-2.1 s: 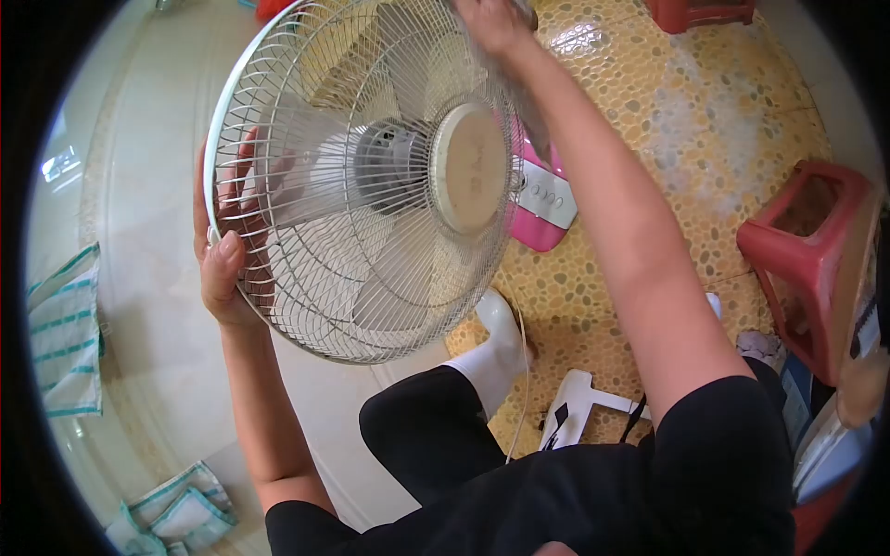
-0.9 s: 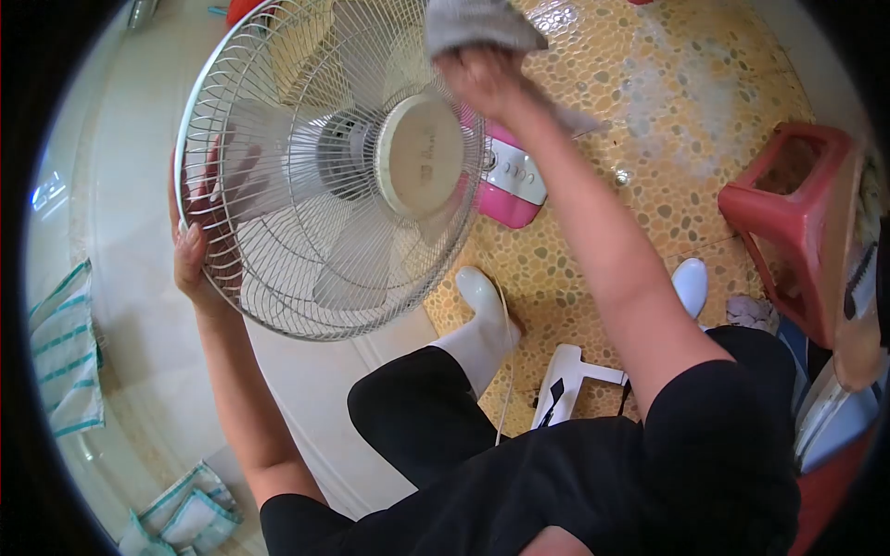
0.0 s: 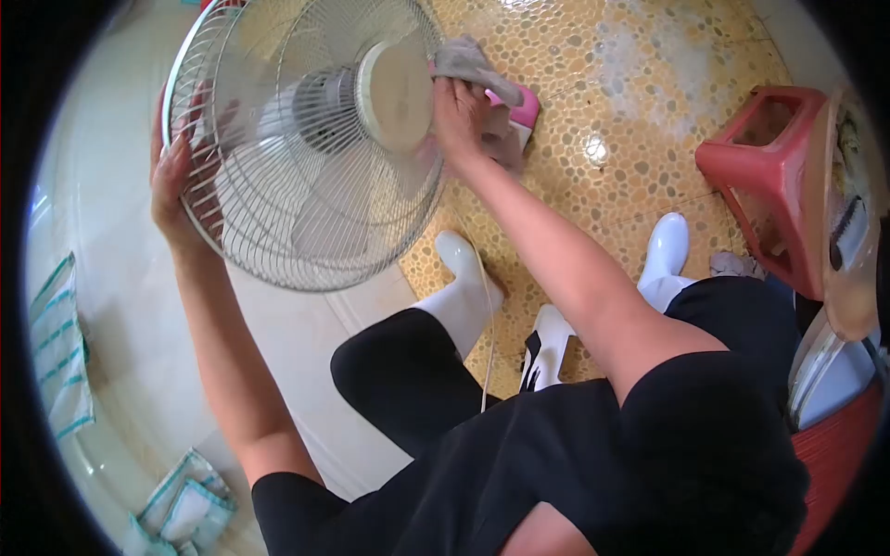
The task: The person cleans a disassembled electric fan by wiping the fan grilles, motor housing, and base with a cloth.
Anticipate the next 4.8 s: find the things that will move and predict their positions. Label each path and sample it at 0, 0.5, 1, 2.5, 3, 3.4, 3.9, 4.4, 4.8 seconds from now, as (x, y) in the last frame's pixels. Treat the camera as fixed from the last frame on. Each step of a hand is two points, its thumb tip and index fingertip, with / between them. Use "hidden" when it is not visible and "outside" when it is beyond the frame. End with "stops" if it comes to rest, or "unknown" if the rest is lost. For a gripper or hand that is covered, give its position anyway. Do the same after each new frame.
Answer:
grey cleaning cloth: (480, 78) (436, 205) (344, 173) (364, 375) (444, 344) (440, 336) (446, 320) stops
left hand: (176, 140)/(186, 89) (172, 142)/(184, 93) (166, 143)/(191, 113) (318, 464)/(183, 402) (431, 343)/(421, 291) (428, 338)/(426, 291) (438, 331)/(438, 283) stops
right hand: (435, 78)/(439, 64) (381, 253)/(393, 197) (280, 283)/(275, 270) (329, 422)/(323, 375) (417, 304)/(412, 285) (609, 197)/(610, 188) (600, 175)/(601, 167) (607, 167)/(606, 166) (608, 163)/(608, 157)

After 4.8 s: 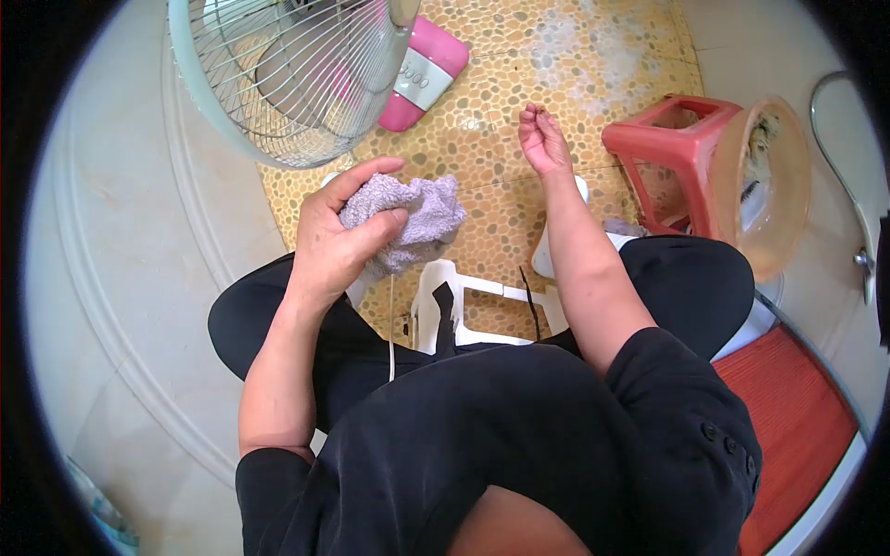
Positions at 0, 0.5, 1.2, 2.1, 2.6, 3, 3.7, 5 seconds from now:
grey cleaning cloth: (407, 217) (417, 234) (411, 269) (404, 306) (406, 292) (402, 288) (413, 312) (278, 131)
left hand: (397, 220)/(400, 169) (407, 224)/(412, 173) (384, 247)/(384, 190) (346, 281)/(356, 242) (352, 267)/(363, 228) (346, 257)/(360, 219) (362, 342)/(376, 253) (287, 80)/(218, 50)
right hand: (539, 114)/(540, 109) (599, 170)/(607, 168) (618, 124)/(608, 115) (637, 226)/(621, 172) (633, 217)/(627, 174) (627, 173)/(637, 156) (427, 347)/(435, 251) (263, 181)/(254, 128)

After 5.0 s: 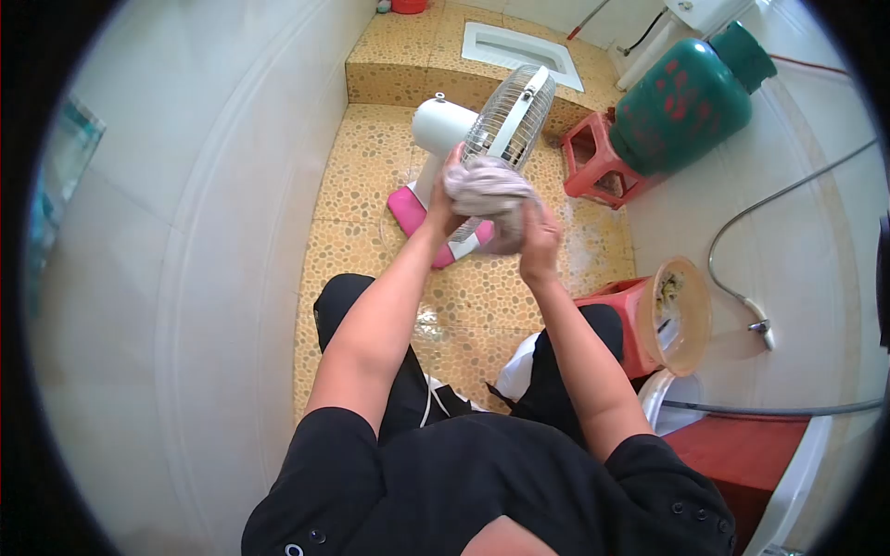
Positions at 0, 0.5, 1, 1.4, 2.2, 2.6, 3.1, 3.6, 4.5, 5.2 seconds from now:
grey cleaning cloth: (494, 199) (553, 230) (583, 203) (479, 117) (476, 120) (494, 82) (603, 116) (417, 170) (482, 144) (478, 143)
left hand: (488, 184)/(466, 145) (477, 128)/(477, 126) (514, 200)/(455, 138) (505, 189)/(466, 146) (500, 191)/(464, 149) (501, 194)/(462, 145) (505, 187)/(461, 140) (385, 139)/(396, 130) (470, 128)/(484, 120) (462, 128)/(468, 124)
right hand: (520, 204)/(513, 189) (584, 210)/(552, 194) (599, 193)/(589, 170) (489, 121)/(482, 106) (484, 122)/(471, 107) (499, 64)/(499, 55) (625, 78)/(624, 72) (503, 92)/(524, 66) (522, 96)/(517, 87) (525, 98)/(515, 90)

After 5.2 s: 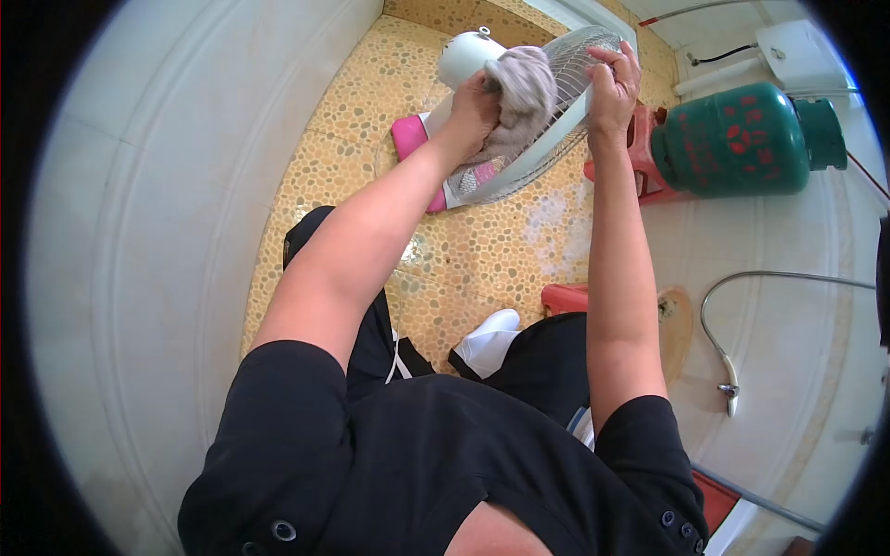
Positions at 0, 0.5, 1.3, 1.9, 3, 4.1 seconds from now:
grey cleaning cloth: (519, 97) (532, 70) (510, 93) (511, 103) (513, 89) (462, 102)
left hand: (505, 74)/(514, 72) (545, 91)/(522, 57) (524, 103)/(526, 83) (525, 110)/(528, 92) (513, 91)/(512, 81) (470, 82)/(478, 82)

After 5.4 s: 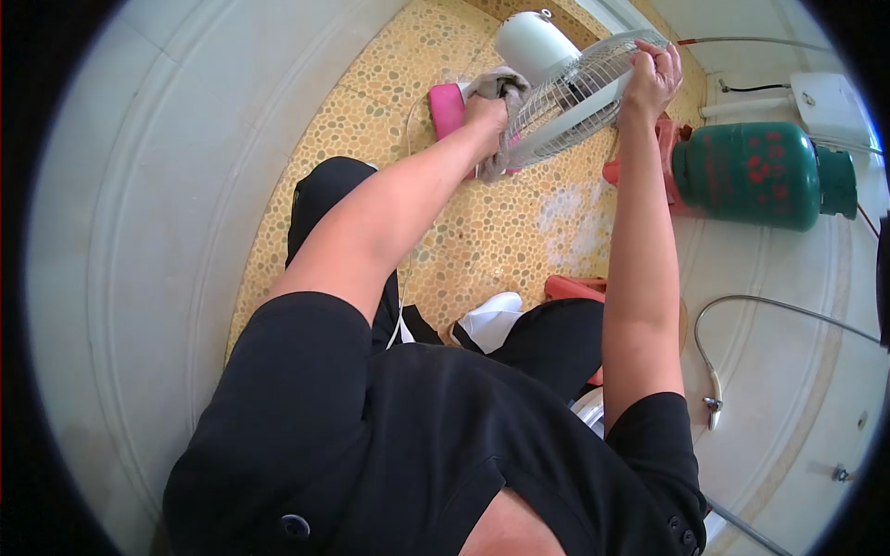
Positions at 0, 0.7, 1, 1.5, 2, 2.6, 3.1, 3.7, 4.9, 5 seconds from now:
grey cleaning cloth: (501, 104) (492, 111) (467, 138) (484, 225) (552, 224) (585, 145) (625, 180) (628, 162) (671, 136) (671, 135)
left hand: (513, 96)/(505, 94) (504, 104)/(501, 100) (465, 120)/(468, 119) (491, 199)/(503, 205) (594, 131)/(570, 83) (658, 111)/(630, 40) (657, 84)/(625, 42) (651, 73)/(627, 54) (669, 83)/(643, 64) (673, 90)/(641, 61)
right hand: (642, 55)/(634, 44) (651, 58)/(649, 48) (651, 58)/(649, 52) (560, 213)/(580, 173) (583, 218)/(565, 202) (568, 123)/(581, 128) (619, 174)/(619, 158) (628, 138)/(633, 125) (677, 124)/(668, 101) (680, 119)/(665, 96)

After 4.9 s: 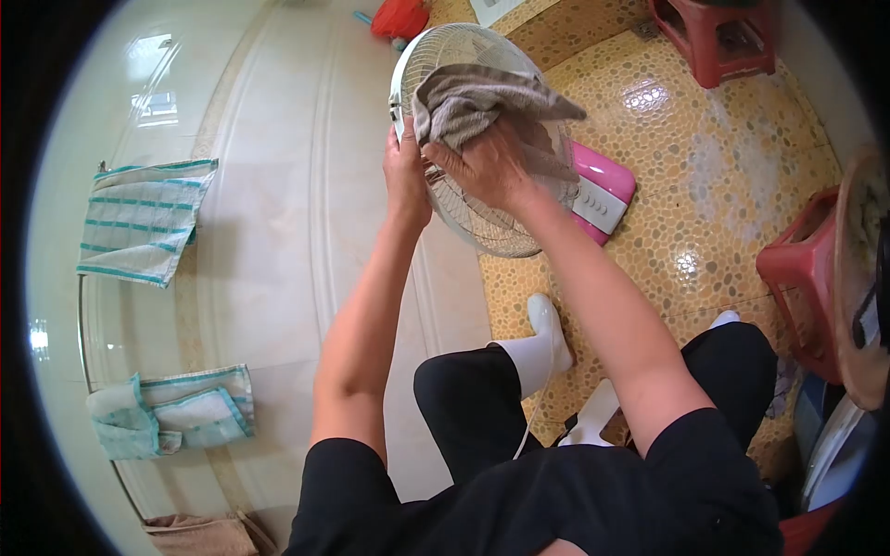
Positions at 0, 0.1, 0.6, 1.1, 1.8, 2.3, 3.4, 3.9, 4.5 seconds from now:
grey cleaning cloth: (489, 108) (508, 89) (504, 92) (537, 95) (547, 149) (556, 177) (554, 142) (536, 175) (561, 113)
left hand: (406, 122)/(417, 119) (411, 119)/(416, 120) (412, 129)/(416, 126) (422, 132)/(418, 131) (420, 134)/(419, 127) (414, 137)/(421, 133) (418, 128)/(434, 129) (421, 119)/(438, 121) (422, 122)/(437, 119)
right hand: (428, 147)/(434, 116) (443, 114)/(449, 97) (438, 119)/(442, 104) (500, 91)/(510, 104) (515, 162)/(529, 133) (520, 188)/(535, 161) (513, 150)/(516, 137) (477, 191)/(494, 171) (520, 107)/(520, 112)

